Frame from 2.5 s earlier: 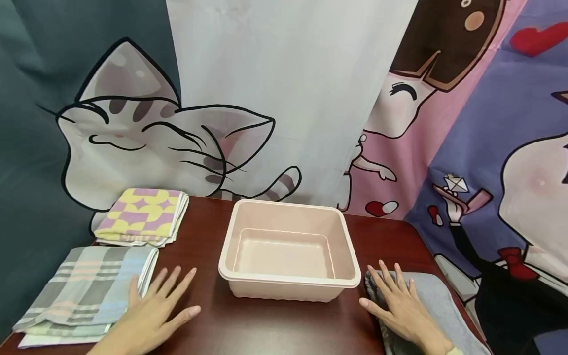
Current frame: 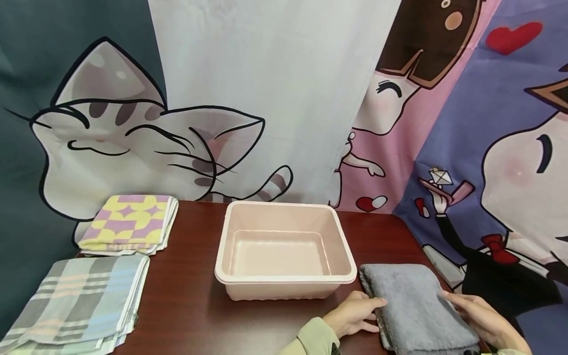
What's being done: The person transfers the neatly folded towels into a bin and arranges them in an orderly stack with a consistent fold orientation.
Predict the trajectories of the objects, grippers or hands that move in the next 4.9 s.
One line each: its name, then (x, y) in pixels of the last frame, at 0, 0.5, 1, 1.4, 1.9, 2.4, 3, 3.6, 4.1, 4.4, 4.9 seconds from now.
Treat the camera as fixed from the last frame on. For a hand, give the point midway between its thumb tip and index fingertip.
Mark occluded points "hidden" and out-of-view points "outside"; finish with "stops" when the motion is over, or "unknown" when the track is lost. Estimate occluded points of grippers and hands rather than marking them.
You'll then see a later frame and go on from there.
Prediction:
gray fluffy towel: (414, 305) (415, 306) (422, 304) (431, 294) (432, 278) (416, 259) (362, 237) (309, 229) (293, 239) stops
left hand: (379, 305) (385, 304) (391, 302) (400, 292) (399, 271) (381, 251) (334, 234) (274, 221) (254, 220) (256, 227) (257, 232)
right hand: (445, 301) (443, 303) (447, 297) (460, 288) (464, 271) (447, 250) (388, 227) (334, 220) (314, 228) (311, 233) (310, 239)

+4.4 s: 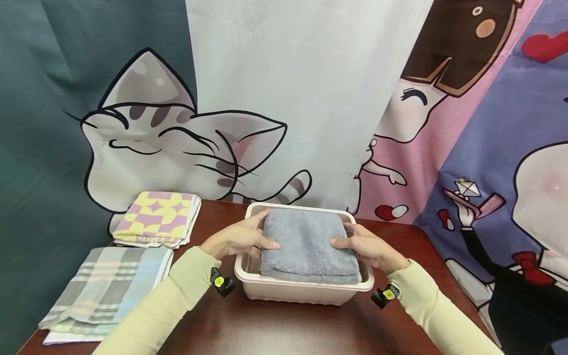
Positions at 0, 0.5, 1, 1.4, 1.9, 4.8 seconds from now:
gray fluffy towel: (308, 245) (313, 241) (309, 245) (307, 247) (322, 254) (322, 254)
blue and gray plaid towel: (111, 289) (111, 289) (111, 289) (111, 289) (111, 289) (135, 299)
left hand: (274, 227) (275, 233) (271, 242) (271, 246) (273, 238) (93, 309)
right hand: (329, 237) (327, 243) (324, 249) (325, 251) (325, 244) (173, 289)

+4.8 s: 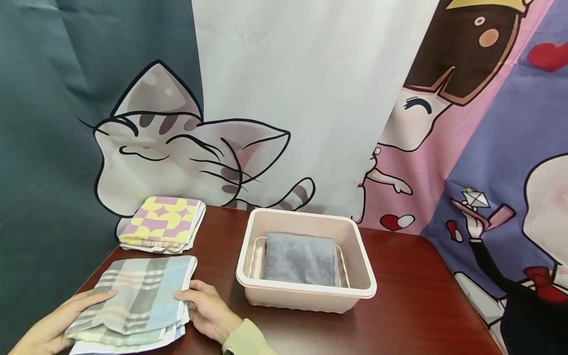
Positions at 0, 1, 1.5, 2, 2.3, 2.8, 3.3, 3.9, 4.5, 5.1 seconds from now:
blue and gray plaid towel: (136, 300) (140, 278) (168, 260) (226, 240) (263, 238) (301, 237) (305, 246) (303, 251) stops
left hand: (96, 309) (90, 295) (125, 274) (199, 229) (235, 227) (271, 225) (274, 235) (272, 245) (257, 241) (150, 240)
right hand: (173, 292) (182, 264) (210, 247) (266, 232) (299, 232) (332, 236) (332, 247) (327, 259) (336, 249) (264, 284)

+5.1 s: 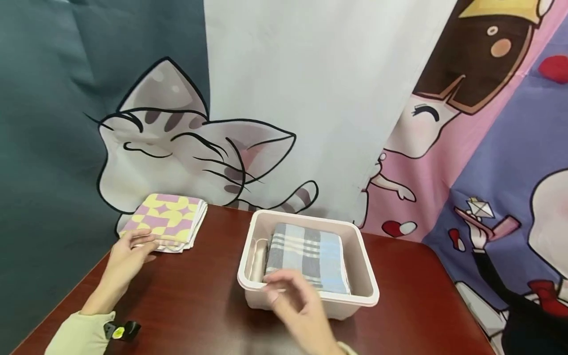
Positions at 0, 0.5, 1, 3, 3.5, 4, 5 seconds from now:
yellow and purple patterned towel: (165, 220) (164, 222) (167, 221) (159, 288) (162, 286) hidden (274, 246)
left hand: (151, 238) (118, 237) (141, 235) (109, 296) unknown
right hand: (268, 289) (192, 297) (188, 280) (182, 273) (182, 262) (196, 248) (308, 237)

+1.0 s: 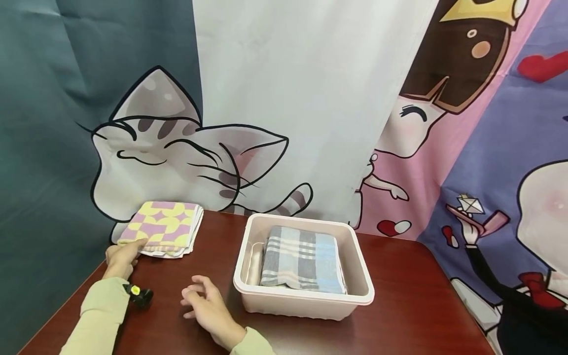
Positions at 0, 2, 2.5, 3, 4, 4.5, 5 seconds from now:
yellow and purple patterned towel: (162, 227) (152, 287) (147, 275) (153, 262) (269, 244) (300, 251) (299, 254)
left hand: (136, 242) (104, 305) unknown
right hand: (184, 286) (178, 279) (178, 268) (191, 253) (303, 238) (327, 245) (325, 251)

